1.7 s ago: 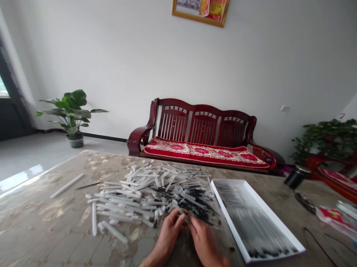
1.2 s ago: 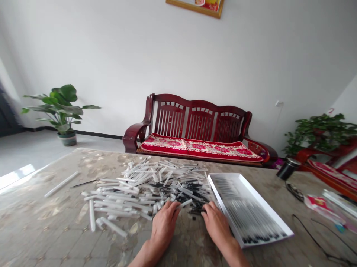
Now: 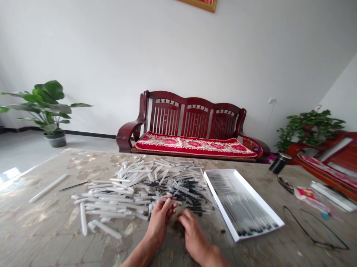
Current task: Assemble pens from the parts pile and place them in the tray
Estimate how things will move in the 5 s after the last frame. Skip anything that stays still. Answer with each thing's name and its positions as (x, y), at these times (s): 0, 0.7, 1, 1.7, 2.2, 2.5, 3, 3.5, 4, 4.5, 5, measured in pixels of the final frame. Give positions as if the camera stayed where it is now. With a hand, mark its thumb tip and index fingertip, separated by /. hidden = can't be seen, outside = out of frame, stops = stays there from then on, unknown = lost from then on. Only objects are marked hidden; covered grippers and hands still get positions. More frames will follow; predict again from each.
translucent pen barrel: (169, 200) (185, 218) (182, 212) (171, 202) (169, 203) (169, 203) (174, 206) (170, 206) (169, 201) stops
left hand: (171, 198)/(170, 198) (188, 214)/(188, 216) (184, 209)/(184, 211) (173, 201)/(173, 199) (172, 202)/(171, 200) (172, 202)/(171, 201) (178, 203)/(176, 203) (177, 205)/(176, 204) (172, 202)/(171, 201) stops
right hand: (185, 226)/(173, 223) (209, 213)/(205, 214) (209, 210)/(203, 209) (204, 225)/(200, 226) (202, 213)/(199, 213) (200, 215)/(197, 216) (196, 213)/(191, 214) (183, 195)/(180, 186) (211, 202)/(206, 204) (203, 199)/(201, 201) (184, 205)/(184, 204)

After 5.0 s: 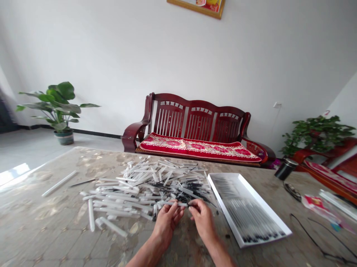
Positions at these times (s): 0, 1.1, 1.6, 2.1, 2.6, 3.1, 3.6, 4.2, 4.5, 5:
translucent pen barrel: (176, 204) (176, 204) (177, 205) (176, 206) (178, 207) (178, 207) (177, 207) (184, 228) (179, 205) (177, 202)
left hand: (178, 203)/(175, 203) (179, 204)/(176, 203) (180, 205)/(177, 206) (180, 205)/(177, 206) (180, 206)/(178, 207) (180, 206)/(177, 207) (180, 207)/(177, 206) (188, 211)/(190, 222) (179, 200)/(178, 201) (177, 200)/(174, 200)
right hand: (189, 207)/(188, 206) (188, 205)/(188, 206) (191, 205)/(189, 211) (190, 206)/(188, 212) (190, 205)/(188, 216) (190, 205)/(188, 215) (188, 201)/(187, 213) (189, 195)/(192, 206) (212, 185)/(208, 189) (211, 188)/(208, 189)

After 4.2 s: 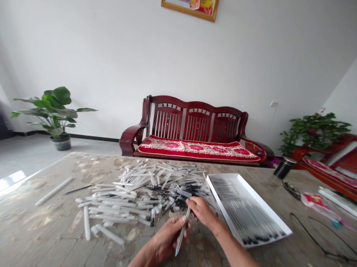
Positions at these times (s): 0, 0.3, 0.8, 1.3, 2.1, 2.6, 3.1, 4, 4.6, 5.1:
translucent pen barrel: (182, 232) (178, 209) (176, 206) (177, 206) (179, 209) (235, 190) hidden hidden hidden hidden
translucent pen barrel: hidden hidden hidden hidden hidden hidden hidden (159, 181) (167, 200) (163, 205)
translucent pen cap: hidden hidden (210, 183) (193, 207) hidden hidden hidden hidden hidden hidden
left hand: (187, 215)/(188, 226) (178, 204)/(176, 205) (175, 204)/(173, 204) (175, 204)/(173, 204) (179, 210)/(178, 208) (176, 208)/(174, 205) (177, 208)/(175, 206) (175, 208)/(174, 207) (169, 201)/(173, 204) (165, 199)/(167, 203)
right hand: (187, 198)/(191, 209) (211, 187)/(208, 191) (210, 190)/(207, 191) (196, 208)/(191, 208) (190, 211)/(187, 213) (240, 192)/(237, 192) (232, 186)/(228, 185) (168, 187)/(162, 187) (176, 208)/(169, 207) (179, 187)/(180, 182)

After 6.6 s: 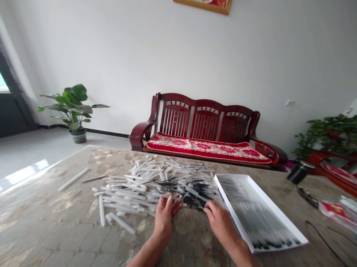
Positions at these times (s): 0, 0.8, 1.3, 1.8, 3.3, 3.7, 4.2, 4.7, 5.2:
translucent pen barrel: (168, 196) (171, 198) (172, 199) (172, 199) (176, 200) (176, 200) (180, 201) (175, 199) (175, 200)
left hand: (173, 194)/(170, 196) (179, 197)/(176, 199) (179, 197)/(176, 199) (180, 198)/(177, 199) (180, 200)/(178, 201) (181, 199)/(179, 201) (183, 201)/(181, 201) (180, 198)/(177, 199) (179, 196)/(176, 197)
right hand: (207, 208)/(206, 212) (193, 204)/(190, 205) (194, 201)/(189, 201) (192, 203)/(188, 203) (190, 199)/(188, 208) (189, 199)/(189, 208) (190, 196)/(190, 211) (214, 186)/(209, 184) (216, 186)/(208, 185)

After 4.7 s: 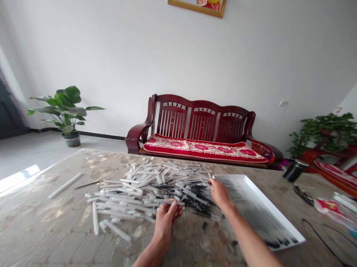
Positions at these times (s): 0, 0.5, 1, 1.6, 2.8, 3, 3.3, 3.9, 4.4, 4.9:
translucent pen barrel: (172, 202) (172, 204) (170, 201) (170, 201) (174, 200) (179, 196) (186, 199) (188, 209) (195, 216) (241, 189)
left hand: (177, 201)/(174, 202) (176, 200)/(173, 200) (177, 200)/(173, 200) (176, 199)/(174, 200) (175, 199)/(175, 203) (177, 204)/(179, 205) (177, 206)/(181, 204) (179, 212)/(181, 212) (184, 219)/(190, 215) (178, 212)/(183, 205)
right hand: (212, 187)/(207, 186) (213, 187)/(206, 187) (213, 189)/(207, 191) (211, 192)/(208, 191) (195, 197)/(193, 197) (195, 192)/(194, 192) (195, 193)/(193, 193) (193, 205)/(193, 207) (203, 219)/(198, 219) (242, 190)/(239, 188)

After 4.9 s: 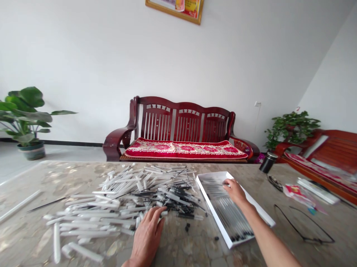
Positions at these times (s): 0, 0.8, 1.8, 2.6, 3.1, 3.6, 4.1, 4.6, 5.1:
translucent pen barrel: (223, 185) (209, 175) hidden hidden hidden hidden hidden hidden hidden
translucent pen barrel: hidden hidden hidden (172, 211) (167, 210) (147, 207) (152, 209) (155, 216) (156, 211)
left hand: (160, 218)/(166, 209) (163, 218)/(168, 219) (160, 214)/(165, 212) (163, 218)/(168, 215) (159, 215)/(163, 214) (152, 205)/(151, 206) (157, 207)/(156, 209) (167, 216)/(164, 220) (160, 211)/(158, 209)
right hand: (224, 186)/(222, 185) (209, 177)/(205, 176) (174, 182)/(170, 181) (198, 218)/(194, 215) (200, 212)/(194, 212) (187, 223)/(181, 224) (183, 223)/(175, 224) (170, 205)/(165, 194) (210, 210)/(205, 214)

